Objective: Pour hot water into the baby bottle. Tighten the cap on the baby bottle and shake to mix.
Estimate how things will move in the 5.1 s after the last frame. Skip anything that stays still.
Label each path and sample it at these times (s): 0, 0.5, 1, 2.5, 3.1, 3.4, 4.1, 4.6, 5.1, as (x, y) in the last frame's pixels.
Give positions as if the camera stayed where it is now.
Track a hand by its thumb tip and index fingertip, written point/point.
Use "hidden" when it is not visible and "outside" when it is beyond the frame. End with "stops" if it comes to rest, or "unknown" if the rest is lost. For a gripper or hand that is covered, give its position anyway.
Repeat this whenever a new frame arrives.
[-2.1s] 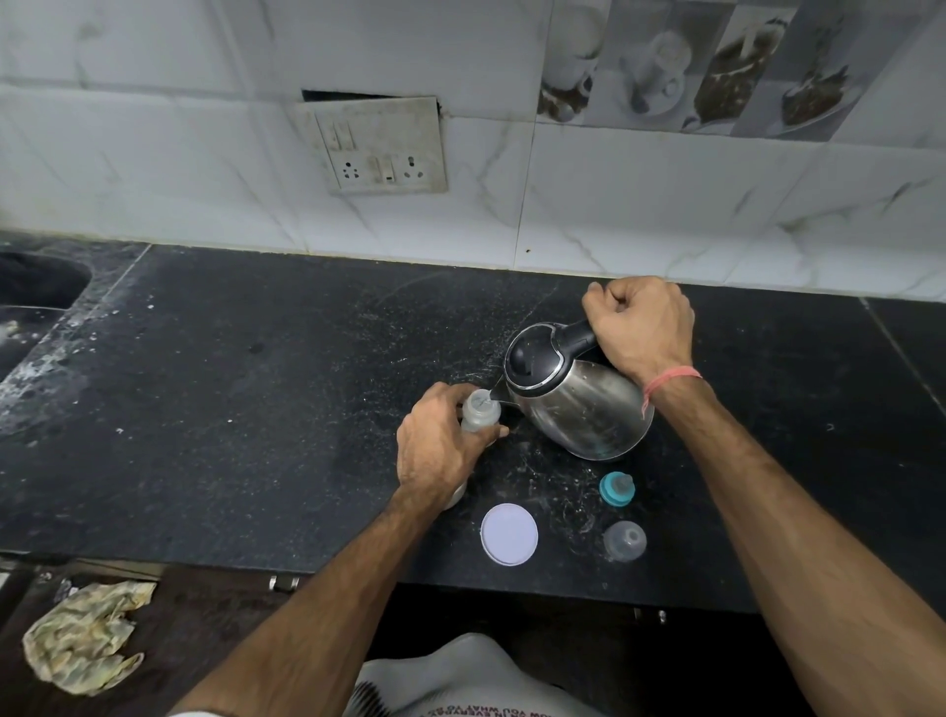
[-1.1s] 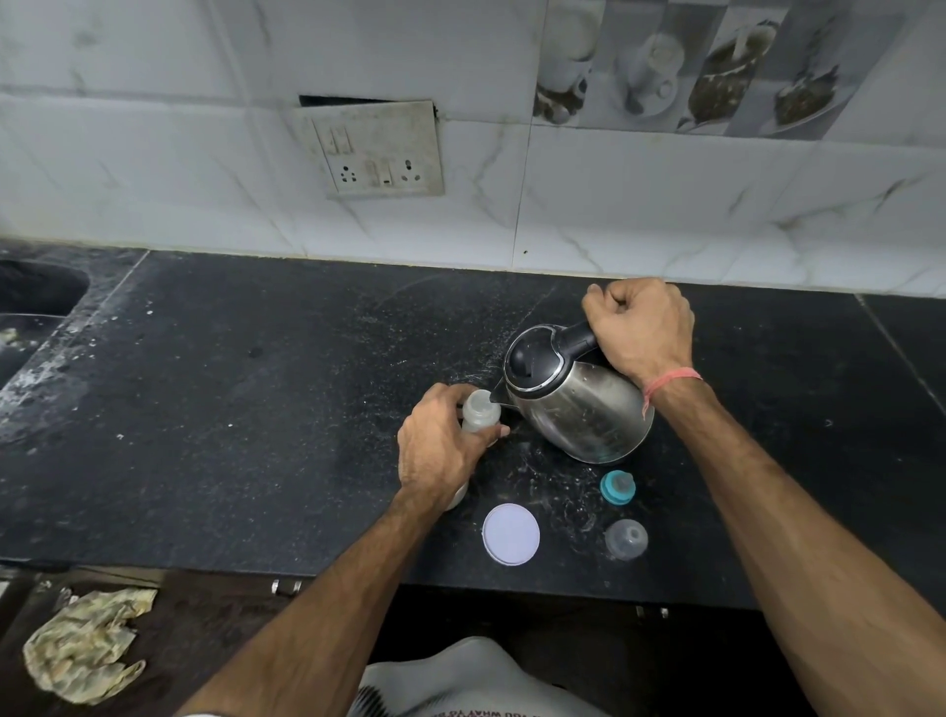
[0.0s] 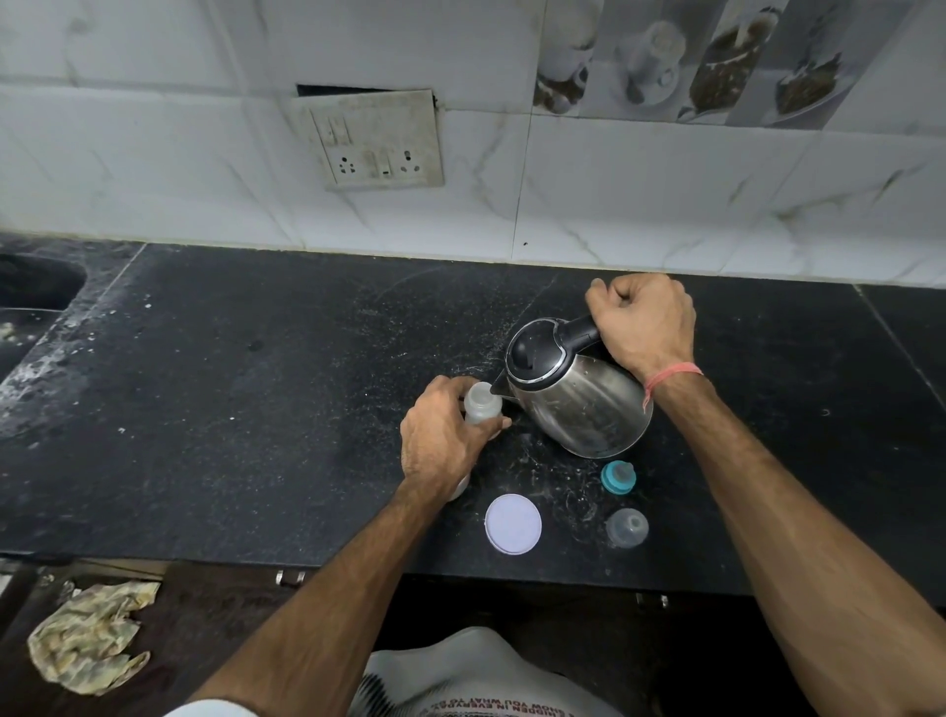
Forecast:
steel electric kettle with black handle: (576, 389) (571, 385) (558, 368) stops
clear plastic baby bottle: (480, 409) (482, 409) (485, 408) (553, 469) (548, 479) (548, 479) (547, 478) stops
teal bottle ring with nipple: (618, 476) (618, 476) (618, 476) (630, 455) (564, 460) (562, 460) (561, 457) stops
left hand: (508, 412)/(479, 387) (511, 412)/(480, 387) (514, 416)/(484, 392) (578, 490)/(554, 450) (582, 480)/(548, 446) (578, 476)/(548, 445) (571, 478)/(548, 451) (568, 479)/(549, 453) (563, 484)/(549, 455)
right hand: (599, 284)/(623, 327) (607, 283)/(633, 327) (630, 292)/(638, 338) (622, 463)/(631, 451) (564, 467)/(569, 450) (562, 469)/(559, 440) (556, 474)/(545, 436) (540, 464)/(550, 439) (537, 462)/(556, 439)

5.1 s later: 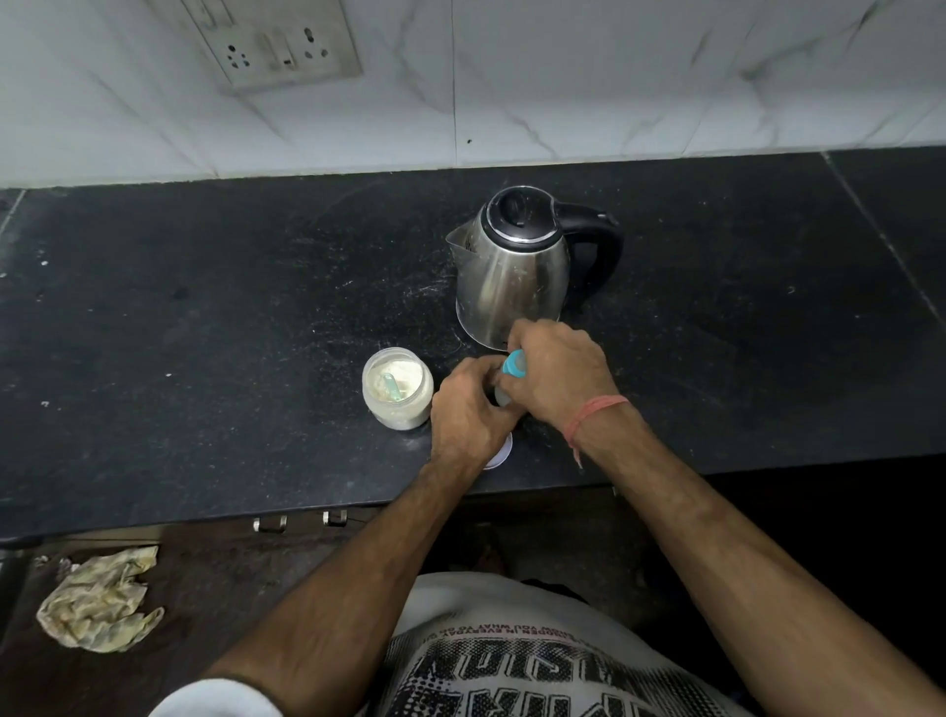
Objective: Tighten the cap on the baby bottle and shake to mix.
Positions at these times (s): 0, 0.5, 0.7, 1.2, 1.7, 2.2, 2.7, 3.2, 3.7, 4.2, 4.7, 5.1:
left hand: (528, 393)/(513, 367) (514, 397)/(504, 385) (520, 394)/(511, 372) (514, 394)/(502, 387) (523, 392)/(510, 374) stops
right hand: (499, 375)/(517, 349) (504, 378)/(498, 364) (495, 372)/(506, 350) (499, 378)/(498, 365) (511, 385)/(505, 350) (499, 392)/(520, 352) (500, 392)/(509, 351) (489, 381)/(522, 344) (515, 399)/(506, 332) (495, 380)/(530, 357) (510, 389)/(517, 351) (494, 380)/(537, 360)

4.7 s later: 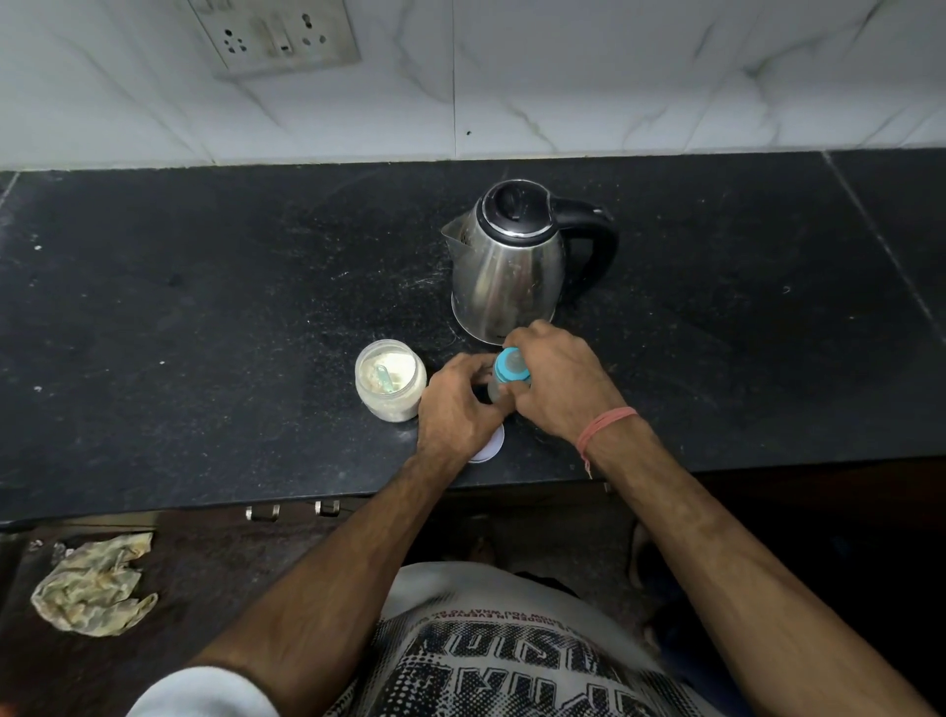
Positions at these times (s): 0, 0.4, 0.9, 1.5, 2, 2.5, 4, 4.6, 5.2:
left hand: (514, 387)/(505, 364) (517, 391)/(505, 363) (521, 392)/(511, 363) (523, 394)/(508, 365) (525, 398)/(503, 366) (527, 395)/(508, 364) (519, 403)/(505, 370) (505, 390)/(492, 387) (523, 409)/(501, 368)
right hand: (502, 384)/(510, 345) (486, 374)/(530, 355) (486, 379)/(529, 359) (506, 393)/(495, 355) (520, 380)/(489, 367) (501, 387)/(497, 356) (480, 380)/(521, 350) (487, 357)/(526, 375) (567, 451)/(568, 399)

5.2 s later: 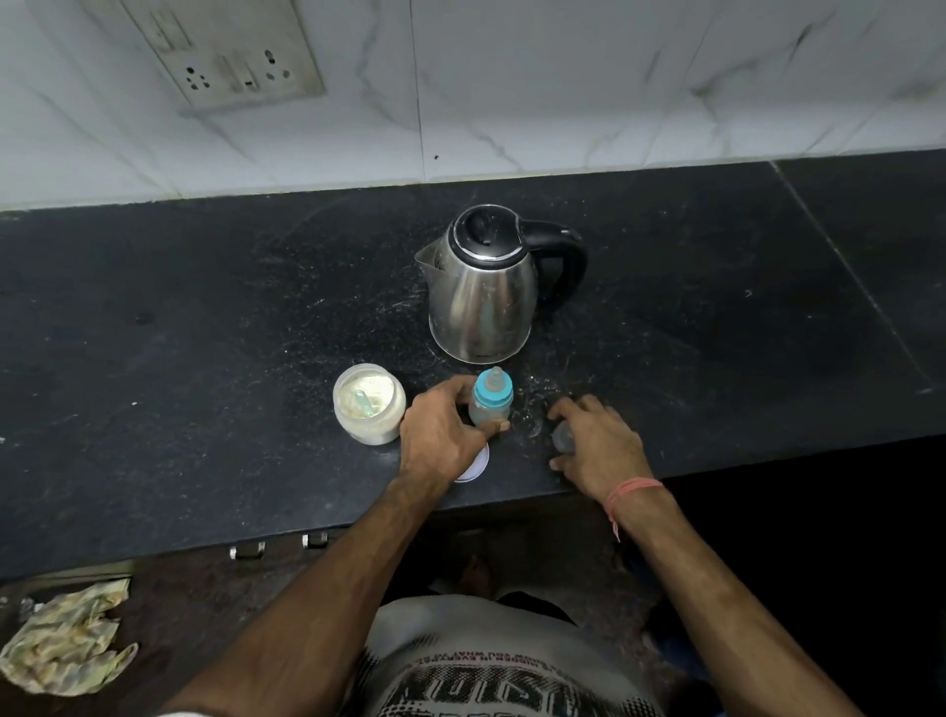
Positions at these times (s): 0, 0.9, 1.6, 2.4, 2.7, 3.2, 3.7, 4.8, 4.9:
clear plastic baby bottle: (488, 412) (484, 410) (481, 412) (483, 411) (487, 412) (562, 360) (618, 379) (591, 381) (562, 419)
teal bottle ring with nipple: (494, 387) (493, 389) (491, 395) (489, 397) (490, 395) (591, 314) (662, 342) (642, 349) (590, 370)
clear dome bottle cap: (563, 436) (493, 380) (489, 382) (492, 380) (494, 379) (604, 296) (678, 327) (660, 336) (602, 349)
left hand: (506, 425)/(482, 387) (498, 413)/(484, 384) (486, 407)/(484, 383) (484, 414)/(483, 385) (477, 417)/(480, 386) (586, 496)/(523, 386) (554, 510)/(521, 401) (523, 503)/(518, 400) (522, 503)/(524, 402)
right hand: (552, 464)/(549, 413) (478, 404)/(488, 358) (480, 397)/(489, 356) (479, 412)/(488, 364) (474, 416)/(488, 359) (569, 332)/(621, 272) (623, 368)/(659, 310) (609, 367)/(650, 320) (580, 382)/(620, 321)

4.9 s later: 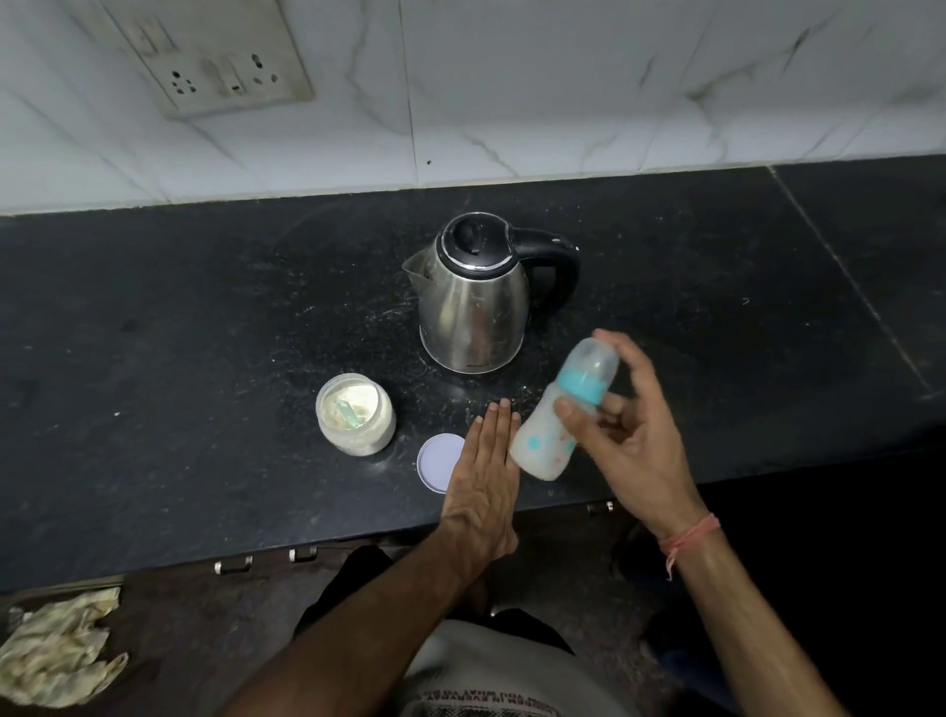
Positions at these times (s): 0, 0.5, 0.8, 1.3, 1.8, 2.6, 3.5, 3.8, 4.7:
clear plastic baby bottle: (551, 435) (581, 424) (580, 421) (582, 440) (616, 456) (580, 447) (565, 436) (557, 443) (552, 424)
teal bottle ring with nipple: (581, 384) (628, 381) (633, 386) (624, 404) (668, 424) (628, 400) (614, 401) (582, 398) (570, 400)
clear dome bottle cap: (591, 364) (642, 362) (652, 371) (641, 385) (691, 411) (636, 377) (624, 381) (585, 379) (577, 390)
left hand: (514, 516)/(516, 413) (513, 516)/(510, 411) (515, 518)/(507, 411) (517, 515)/(509, 410) (513, 514)/(507, 411) (513, 514)/(508, 411) (513, 512)/(508, 411) (514, 518)/(507, 413) (540, 496)/(501, 398)
right hand: (570, 397)/(612, 333) (608, 391)/(660, 338) (598, 400)/(652, 348) (602, 420)/(653, 359) (646, 427)/(697, 380) (600, 367)/(632, 350) (579, 374)/(615, 352) (562, 373)/(591, 348) (538, 393)/(570, 367)

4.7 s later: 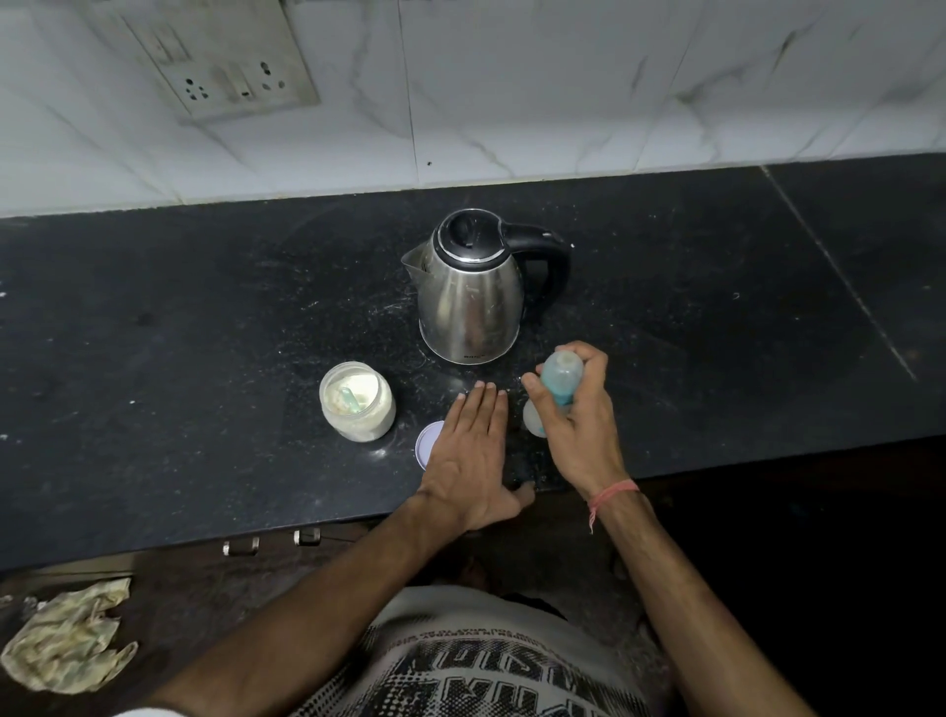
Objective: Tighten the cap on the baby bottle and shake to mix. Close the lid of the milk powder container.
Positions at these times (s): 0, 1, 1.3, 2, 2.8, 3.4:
clear plastic baby bottle: (542, 408) (518, 413) (517, 420) hidden hidden hidden
teal bottle ring with nipple: (559, 384) (522, 401) (517, 402) hidden hidden hidden
clear dome bottle cap: (562, 371) (523, 389) (515, 385) stops
round lavender lid: (432, 445) (456, 438) (464, 378) (433, 345) (397, 396) (401, 402)
milk powder jar: (358, 401) (358, 401) (358, 401) (358, 401) (399, 422) (403, 428)
left hand: (533, 480)/(496, 387) (476, 460)/(453, 395) (485, 379)/(444, 337) (372, 399)/(303, 353) (437, 430)/(399, 383) (440, 437)/(398, 385)
right hand: (529, 379)/(560, 354) (483, 414)/(521, 360) (492, 421)/(490, 349) (413, 384)/(429, 307) (412, 425)/(363, 385) (405, 422)/(394, 368)

